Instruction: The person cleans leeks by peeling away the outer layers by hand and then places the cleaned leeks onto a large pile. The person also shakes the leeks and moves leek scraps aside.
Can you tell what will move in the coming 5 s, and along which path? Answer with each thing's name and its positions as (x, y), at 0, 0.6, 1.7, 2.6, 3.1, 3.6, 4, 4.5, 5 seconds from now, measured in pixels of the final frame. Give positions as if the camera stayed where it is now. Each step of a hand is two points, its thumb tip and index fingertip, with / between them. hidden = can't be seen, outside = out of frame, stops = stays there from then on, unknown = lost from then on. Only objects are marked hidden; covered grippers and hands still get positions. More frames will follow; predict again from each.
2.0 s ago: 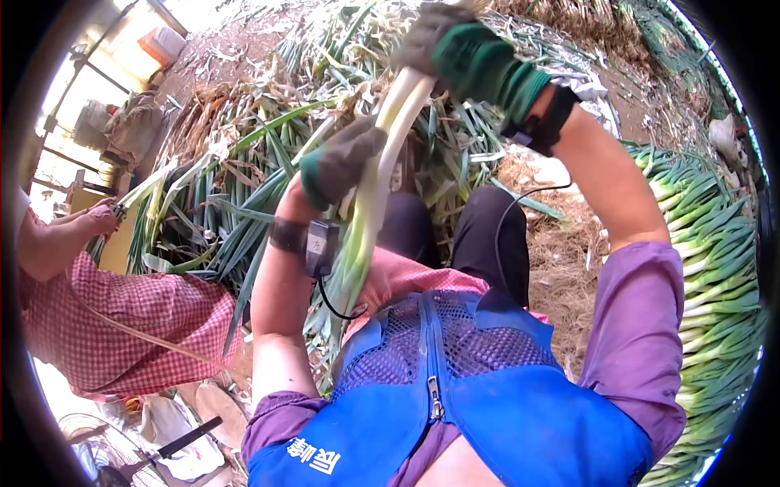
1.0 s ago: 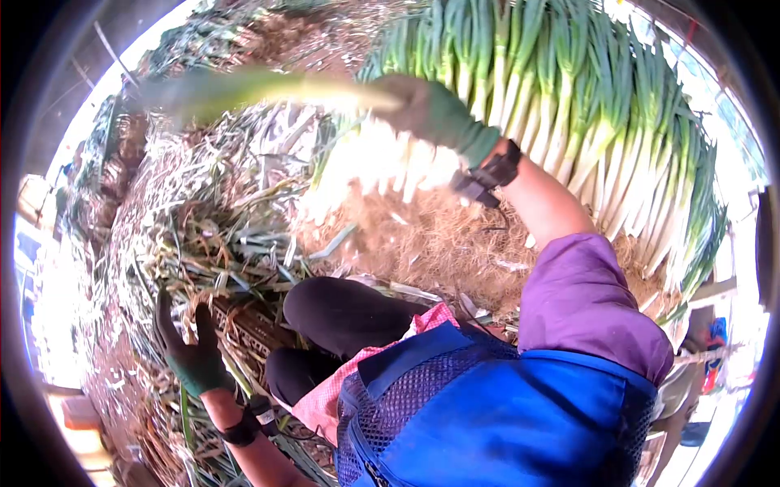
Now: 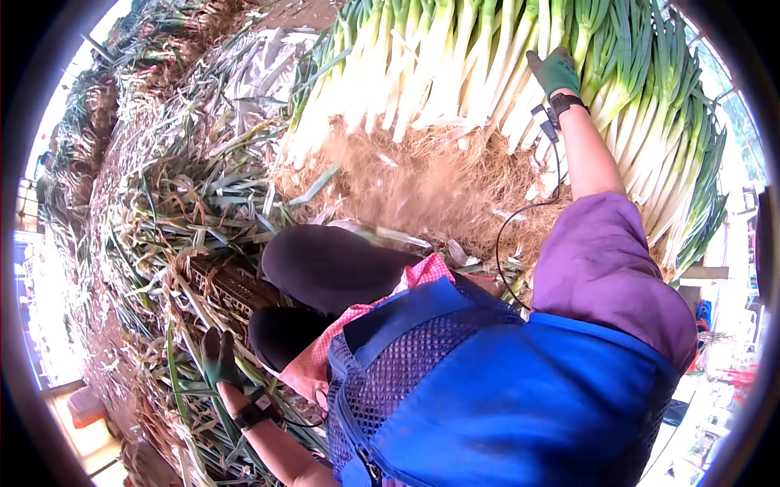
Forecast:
bunch of leeks with roots: hidden hidden hidden (202, 361) (198, 355) (192, 348) (205, 345) (191, 376) (216, 366)
left hand: (225, 336)/(212, 328) (239, 368)/(234, 365) (247, 379)/(243, 377) (226, 374)/(212, 381) (210, 352)/(197, 359) (205, 349)/(186, 351) (213, 344)/(212, 341) (198, 379)/(195, 364) (218, 365)/(212, 353)
right hand: (532, 53)/(563, 51) (534, 53)/(560, 51) (544, 65)/(559, 68) (511, 46)/(534, 35) (345, 173)/(338, 163) (285, 251)/(275, 244) (278, 248)/(270, 244) (188, 359)/(187, 353) (184, 334)/(191, 333)

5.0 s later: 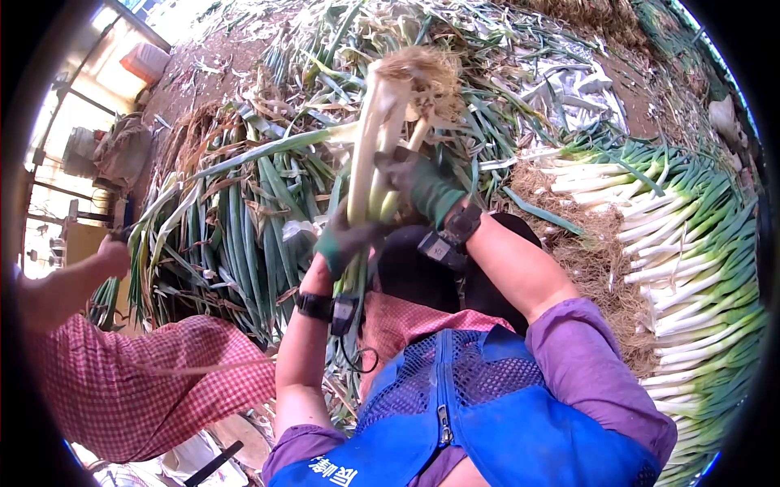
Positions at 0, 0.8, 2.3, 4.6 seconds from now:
bunch of leeks with roots: (363, 217) (324, 228) (332, 276) (157, 265)
leek outer peels and leaves: hidden (379, 139) (531, 100) hidden
left hand: (379, 225)/(378, 206) (328, 186)/(332, 183) (350, 261)/(359, 247) (70, 236)/(102, 159)
right hand: (375, 157)/(373, 163) (368, 170)/(364, 175) (528, 57)/(518, 43) (247, 252)/(203, 231)

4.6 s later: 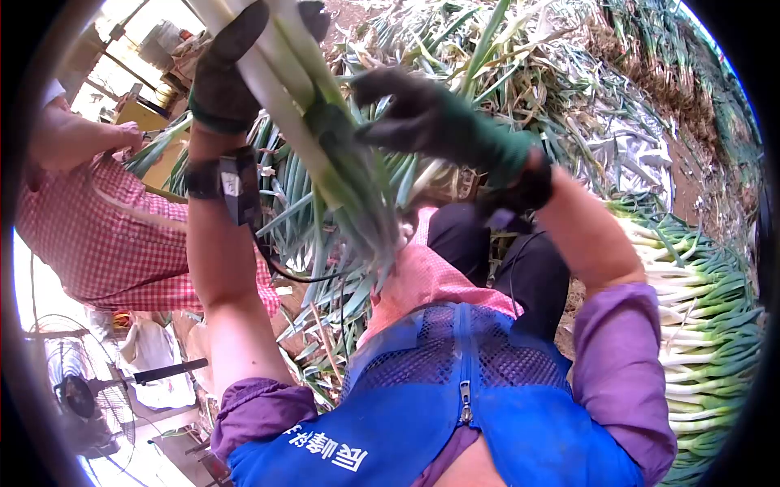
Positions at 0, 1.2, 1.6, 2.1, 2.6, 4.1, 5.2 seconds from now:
bunch of leeks with roots: (299, 88) (275, 82) (277, 91) (269, 84) (369, 78) (621, 227) outside
dry brown leek leaf: hidden hidden (429, 111) (496, 135) hidden hidden hidden
left hand: (257, 11)/outside (194, 22)/outside (211, 31)/(237, 7) (216, 23)/(239, 8) outside (637, 223)/(644, 227) (643, 205)/(649, 178)
right hand: (379, 118)/(355, 85) (371, 142)/(369, 138) (501, 98)/(496, 100) (622, 112)/(615, 108) (432, 111)/(432, 110) (670, 209)/(674, 178) outside

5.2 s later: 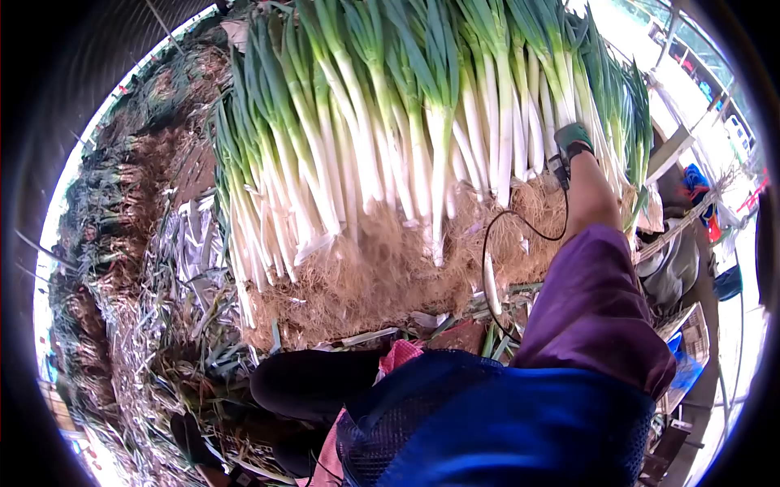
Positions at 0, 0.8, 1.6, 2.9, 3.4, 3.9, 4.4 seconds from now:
bunch of leeks with roots: (565, 97) (496, 81) (498, 33) hidden hidden hidden hidden
bunch of leeks with roots: hidden hidden hidden hidden outside outside (235, 478)
left hand: (181, 415)/(165, 408) (288, 443)/(281, 442) (303, 442)/(300, 443) outside outside (249, 486)/outside (238, 476)/(234, 474)
right hand: (561, 131)/(567, 133) (472, 106)/(488, 119) (476, 13)/(492, 10) (386, 111)/(393, 85) (249, 422)/(240, 425) (242, 417)/(236, 420) (234, 441)/(228, 435)

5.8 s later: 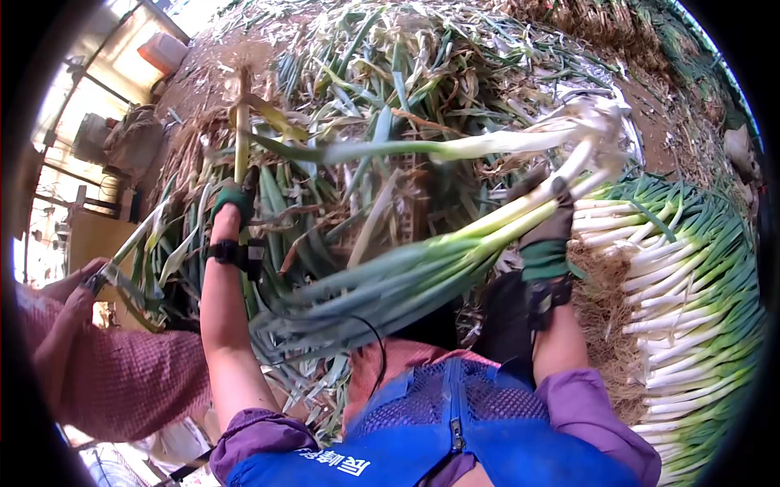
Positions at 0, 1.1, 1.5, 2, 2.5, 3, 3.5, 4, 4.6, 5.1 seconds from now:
bunch of leeks with roots: (487, 231) (407, 280) (411, 334) (392, 361) (410, 345) (382, 321) (385, 327) (414, 337) (429, 328) (385, 315)
leek outer peels and leaves: hidden (543, 204) (553, 177) (625, 177) hidden hidden hidden hidden hidden hidden
white and green leek peels: hidden hidden hidden hidden (524, 215) (547, 226) (590, 178) hidden hidden hidden
left hand: (258, 175)/(243, 189) (422, 298)/(413, 243) (430, 367)/(437, 307) (395, 385)/(386, 347) (421, 353)/(392, 329) (398, 340)/(375, 316) (401, 345)/(373, 320) (413, 347)/(395, 323) (418, 351)/(399, 325) (390, 347)/(366, 312)
right hand: (561, 180)/(539, 175) (427, 278)/(414, 239) (460, 197)/(545, 147) (623, 157)/(638, 139) (520, 250)/(519, 222) (553, 230)/(536, 212) (577, 150)/(580, 142) (492, 239)/(485, 228) (501, 244)/(497, 237) (629, 129)/(627, 118)

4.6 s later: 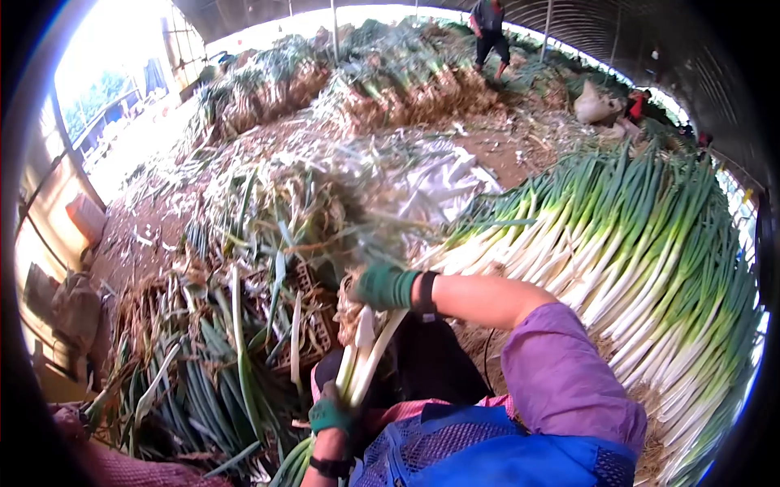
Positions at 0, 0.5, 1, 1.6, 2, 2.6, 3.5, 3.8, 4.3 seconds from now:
bunch of leeks with roots: (353, 377) (320, 382) (288, 376) (263, 372) (286, 351) (296, 363) (183, 351) (176, 379) (167, 422)
leek scraps: hidden hidden (481, 356) (225, 173) hidden hidden hidden hidden hidden
left hand: (359, 402)/(335, 389) (335, 405)/(306, 386) (308, 387)/(289, 371) (293, 381)/(268, 362) (306, 371)/(288, 350) (310, 372)/(293, 348) (152, 309)/(161, 294) (144, 355)/(145, 298) (112, 403)/(120, 349)
right hand: (369, 298)/(364, 295) (411, 181)/(411, 175) (496, 364)/(493, 356) (301, 270)/(287, 263) (302, 336)/(289, 330) (300, 327)/(290, 324) (252, 366)/(242, 346) (242, 361)/(212, 323) (268, 369)/(250, 361)

